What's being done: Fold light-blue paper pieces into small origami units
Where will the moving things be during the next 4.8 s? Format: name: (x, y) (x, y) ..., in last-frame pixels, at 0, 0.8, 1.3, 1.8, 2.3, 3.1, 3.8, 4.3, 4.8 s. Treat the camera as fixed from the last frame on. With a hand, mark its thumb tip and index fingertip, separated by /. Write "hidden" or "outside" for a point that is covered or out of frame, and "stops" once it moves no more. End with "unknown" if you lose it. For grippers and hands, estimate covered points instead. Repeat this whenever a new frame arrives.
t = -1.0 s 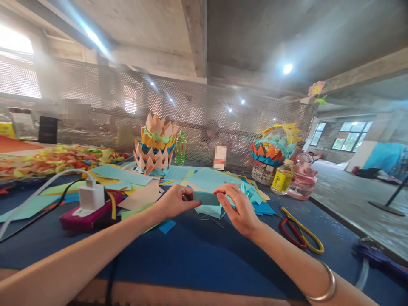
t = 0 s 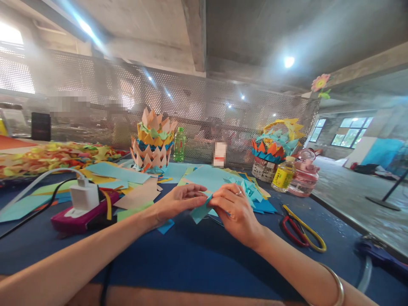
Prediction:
light-blue origami paper: (202, 209) (200, 201) (201, 197) (205, 199) (205, 199) (205, 196) (207, 194) (208, 193) (207, 186)
left hand: (206, 200)/(208, 190) (201, 209)/(201, 205) (202, 212)/(205, 202) (204, 218)/(213, 205) (207, 215)/(212, 206) (205, 212)/(207, 204) (208, 208)/(202, 214) (209, 206)/(197, 211) (207, 201)/(200, 210)
right hand: (214, 204)/(208, 206) (214, 208)/(205, 211) (207, 211)/(205, 211) (207, 208)/(213, 211) (207, 207)/(212, 211) (208, 204)/(218, 189) (209, 205)/(218, 185) (210, 205)/(217, 189) (211, 199)/(212, 192)

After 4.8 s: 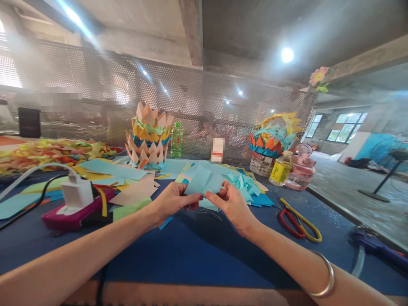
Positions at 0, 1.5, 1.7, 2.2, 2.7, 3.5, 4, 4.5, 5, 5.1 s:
left hand: (205, 196)/(198, 205) (205, 198)/(201, 183) (205, 199)/(200, 180) (206, 196)/(199, 180) (203, 196)/(199, 192) (205, 197)/(198, 197) (204, 196)/(197, 195) (207, 198)/(200, 198) (205, 198)/(200, 184) (205, 198)/(199, 179)
right hand: (209, 193)/(209, 187) (205, 200)/(204, 199) (204, 202)/(203, 199) (204, 200)/(202, 201) (204, 200)/(203, 201) (202, 202)/(199, 200) (201, 202)/(199, 208) (200, 206)/(197, 209) (199, 207)/(198, 213) (199, 207)/(198, 213)

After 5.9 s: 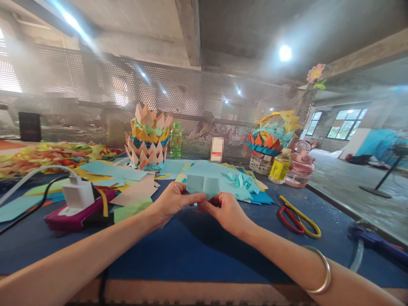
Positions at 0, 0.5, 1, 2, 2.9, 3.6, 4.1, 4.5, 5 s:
left hand: (206, 197)/(203, 200) (203, 188)/(201, 194) (202, 191)/(199, 199) (199, 185)/(199, 185) (200, 186)/(201, 184) (205, 193)/(202, 187) (201, 186)/(198, 180) (200, 187)/(199, 181) (203, 190)/(204, 186)
right hand: (198, 203)/(199, 211) (203, 203)/(202, 206) (217, 192)/(205, 190) (208, 201)/(197, 201) (207, 193)/(209, 195) (208, 195)/(211, 201) (205, 193)/(213, 184) (206, 192)/(212, 202) (207, 192)/(214, 202)

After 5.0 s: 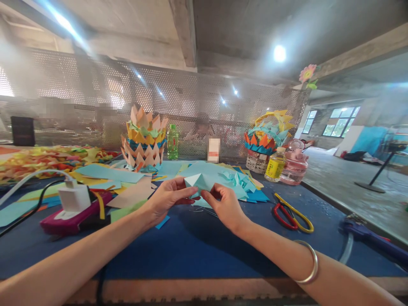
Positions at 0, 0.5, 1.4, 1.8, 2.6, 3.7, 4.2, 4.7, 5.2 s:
light-blue origami paper: (200, 183) (198, 185) (200, 182) (200, 183) (195, 191) stops
left hand: (198, 190)/(199, 186) (200, 195)/(197, 201) (202, 202)/(197, 203) (198, 193)/(191, 201) (194, 188)/(193, 189) (196, 193)/(194, 195) (198, 197)/(197, 195) (197, 192)/(196, 188) (197, 193)/(197, 190)
right hand: (203, 192)/(210, 201) (202, 193)/(205, 201) (206, 189)/(210, 198) (202, 193)/(205, 201) (208, 199)/(194, 189) (201, 200)/(197, 200) (202, 198)/(202, 194) (200, 197)/(205, 190) (201, 194)/(202, 198)

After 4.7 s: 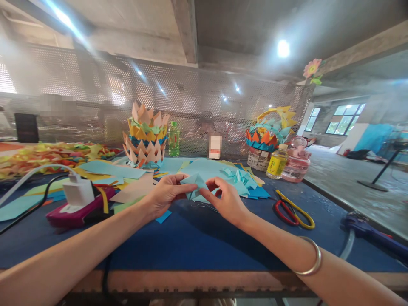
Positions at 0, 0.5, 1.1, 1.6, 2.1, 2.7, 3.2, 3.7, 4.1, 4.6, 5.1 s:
light-blue origami paper: (195, 185) (195, 186) (197, 185) (197, 187) (195, 188) (196, 187) (200, 183) (199, 182) (200, 182) stops
left hand: (198, 187)/(198, 184) (198, 189)/(198, 186) (199, 190)/(199, 190) (200, 191)/(202, 191) (198, 192)/(198, 194) (199, 190)/(200, 191) (200, 191)/(194, 197) (197, 185)/(196, 187) (200, 188)/(198, 190) stops
right hand: (201, 193)/(206, 186) (203, 190)/(203, 194) (195, 199)/(198, 207) (195, 202)/(198, 204) (203, 191)/(208, 199) (200, 194)/(201, 197) (208, 185)/(212, 178) (207, 187)/(206, 187) (202, 193)/(205, 194) (206, 189)/(204, 187) (205, 190)/(197, 188)

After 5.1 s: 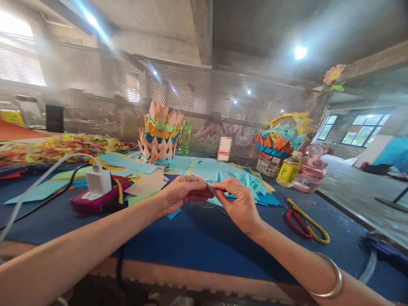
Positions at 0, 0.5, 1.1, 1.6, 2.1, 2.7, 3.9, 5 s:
left hand: (210, 184)/(209, 191) (209, 184)/(209, 189) (209, 184)/(208, 188) (207, 179)/(203, 184) (210, 183)/(209, 187) (212, 187)/(210, 193) (213, 190)/(209, 192) (211, 192)/(205, 198)
right hand: (218, 190)/(210, 188) (218, 192)/(208, 188) (217, 194)/(208, 190) (219, 195)/(207, 189) (215, 185)/(213, 190) (212, 191)/(214, 196) (222, 187)/(215, 183) (216, 191)/(212, 189)

